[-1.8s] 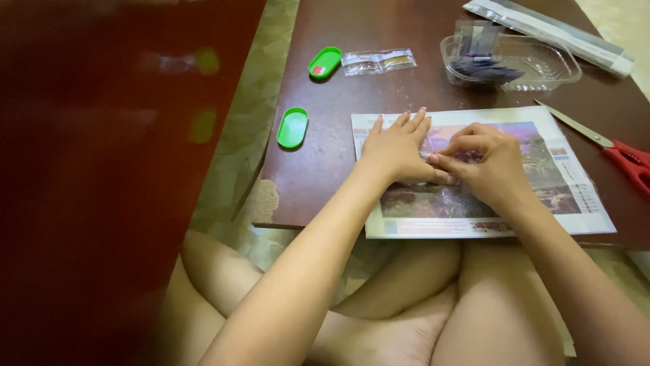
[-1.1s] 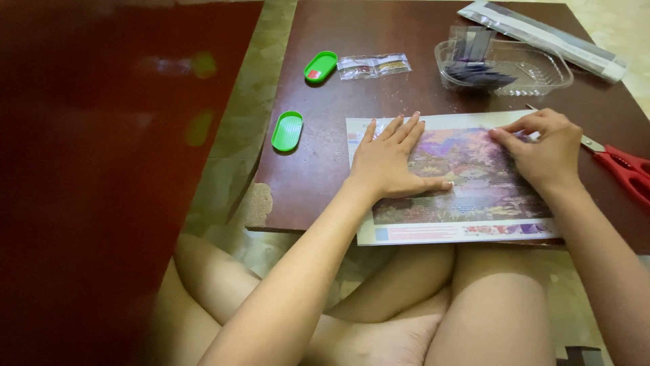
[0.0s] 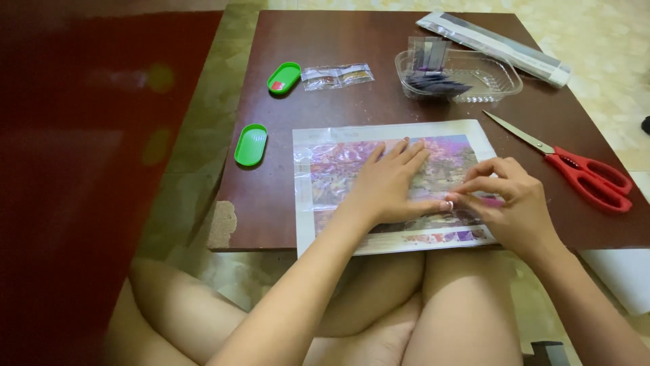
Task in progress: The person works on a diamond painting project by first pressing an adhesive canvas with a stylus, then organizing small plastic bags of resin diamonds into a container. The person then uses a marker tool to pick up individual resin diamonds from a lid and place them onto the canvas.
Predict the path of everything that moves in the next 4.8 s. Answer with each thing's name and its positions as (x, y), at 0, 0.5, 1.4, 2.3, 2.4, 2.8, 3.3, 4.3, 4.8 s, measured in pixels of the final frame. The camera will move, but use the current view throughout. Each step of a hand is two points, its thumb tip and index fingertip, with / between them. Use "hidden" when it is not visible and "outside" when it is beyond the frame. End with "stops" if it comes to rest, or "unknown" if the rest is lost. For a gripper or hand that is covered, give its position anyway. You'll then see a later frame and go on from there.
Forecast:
pink stylus pen: (492, 202) (486, 182) hidden hidden hidden hidden hidden (511, 193) (502, 193)
right hand: (453, 202)/(455, 191) (447, 180)/(453, 172) (447, 164)/(456, 155) (464, 168)/(474, 156) (466, 161)/(473, 151) (484, 200)/(489, 188) (484, 186)/(490, 177) (471, 197)/(477, 186) (469, 162)/(479, 150)

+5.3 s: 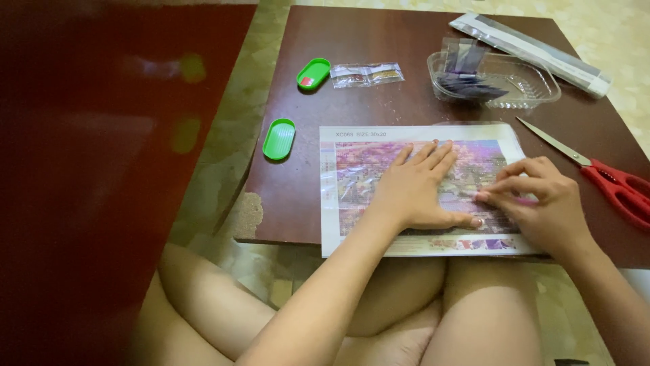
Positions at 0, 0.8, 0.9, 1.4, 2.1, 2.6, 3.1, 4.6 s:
pink stylus pen: (523, 201) (520, 215) (507, 206) hidden hidden hidden hidden (541, 138)
left hand: (474, 226)/(450, 150) (474, 226)/(448, 148) (473, 226)/(448, 148) (474, 229)/(447, 139) (474, 229)/(445, 137) (475, 235)/(440, 135) (472, 236)/(450, 152) (473, 229)/(441, 134)
right hand: (483, 203)/(486, 192) (479, 214)/(478, 202) (467, 210)/(470, 197) (457, 178)/(462, 168) (451, 197)/(452, 186) (459, 153)/(469, 145) (512, 208)/(516, 196) (475, 178)/(510, 135)

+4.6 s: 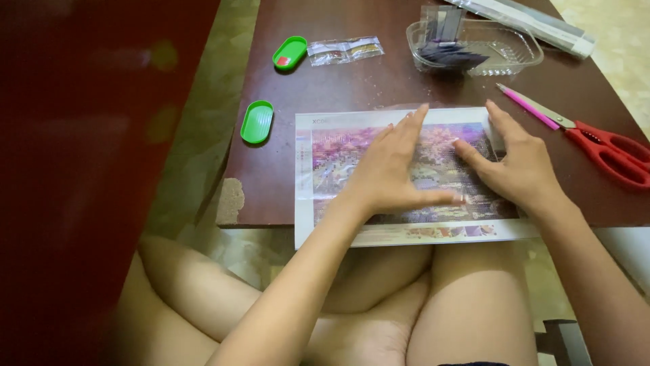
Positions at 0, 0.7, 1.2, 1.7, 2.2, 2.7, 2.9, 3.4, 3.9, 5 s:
left hand: (457, 202)/(423, 108) (269, 98)/(269, 91) (336, 173)/(330, 130) (331, 176)/(317, 129) (336, 182)/(320, 129) (336, 183)/(320, 132) (337, 185)/(320, 132) (340, 186)/(313, 129) (338, 186)/(310, 127) (340, 185)/(308, 129)
right hand: (460, 152)/(493, 106) (576, 113)/(530, 114) (444, 165)/(461, 135) (442, 168)/(459, 131) (444, 168)/(459, 136) (449, 167)/(458, 131) (457, 162)/(471, 126) (499, 150)/(511, 128) (506, 152)/(509, 130) (516, 152)/(509, 133)

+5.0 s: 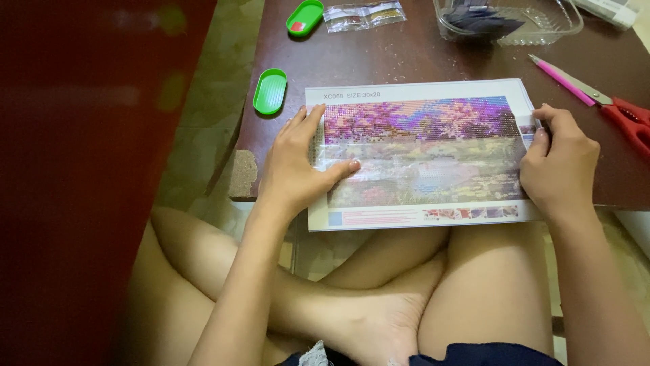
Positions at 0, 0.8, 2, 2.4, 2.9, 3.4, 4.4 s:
diamond painting canvas: (425, 153) (424, 153) (424, 151) (431, 164) (434, 166) (434, 167) (435, 173)
clear plastic container: (508, 15) (508, 15) (508, 15) (508, 15) (505, 22) (481, 29) (477, 37)
bunch of small resin diamond bags: (477, 18) (477, 18) (477, 18) (477, 18) (477, 18) (477, 18) (444, 7)
left hand: (353, 169)/(321, 108) (352, 169)/(321, 109) (350, 168)/(315, 100) (342, 167)/(315, 114) (338, 163)/(318, 117) (340, 161)/(317, 117) (339, 157)/(316, 116)
right hand: (547, 138)/(541, 117) (545, 140)/(537, 119) (542, 137)/(530, 112) (539, 129)/(544, 116) (521, 72)/(525, 48) (535, 57)/(520, 32) (468, 16)/outside

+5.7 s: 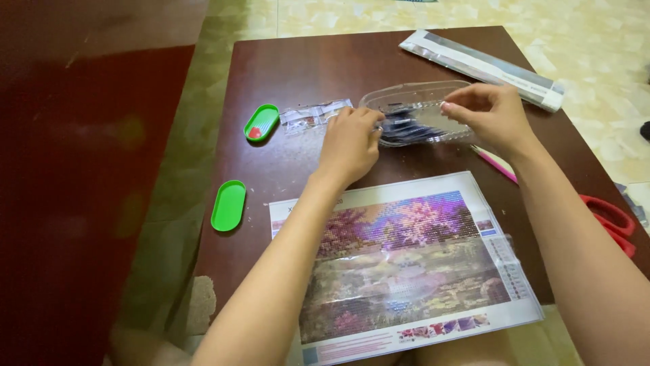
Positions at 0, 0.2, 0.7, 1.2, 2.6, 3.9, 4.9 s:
clear plastic container: (421, 114) (430, 115) (432, 106) stops
bunch of small resin diamond bags: (404, 126) (408, 125) (407, 110) (409, 102) (410, 102) (405, 103) (404, 105)
left hand: (376, 134)/(383, 120) (381, 127)/(383, 118) (374, 91)/(374, 89) (381, 115)/(385, 99) (390, 125)/(394, 118) (374, 110)/(377, 90) (392, 127)/(386, 128)
right hand: (445, 113)/(446, 98) (443, 124)/(444, 108) (431, 107)/(429, 96) (417, 99)/(414, 89) (417, 76)/(422, 78) (412, 114)/(407, 102) (408, 100)/(405, 93)

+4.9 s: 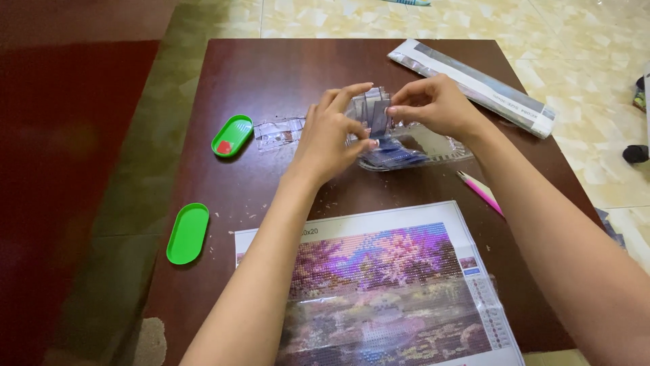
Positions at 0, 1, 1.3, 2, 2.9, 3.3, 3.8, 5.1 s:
left hand: (373, 145)/(366, 145) (382, 160)/(370, 149) (379, 156)/(371, 145) (358, 108)/(355, 110) (378, 142)/(370, 138) (387, 155)/(381, 150) (359, 120)/(357, 129) (363, 125)/(360, 128)
right hand: (392, 115)/(390, 107) (394, 118)/(394, 96) (411, 119)/(413, 98) (414, 135)/(412, 122) (394, 115)/(393, 103) (394, 116)/(390, 105) (412, 128)/(409, 118) (399, 124)/(394, 113)

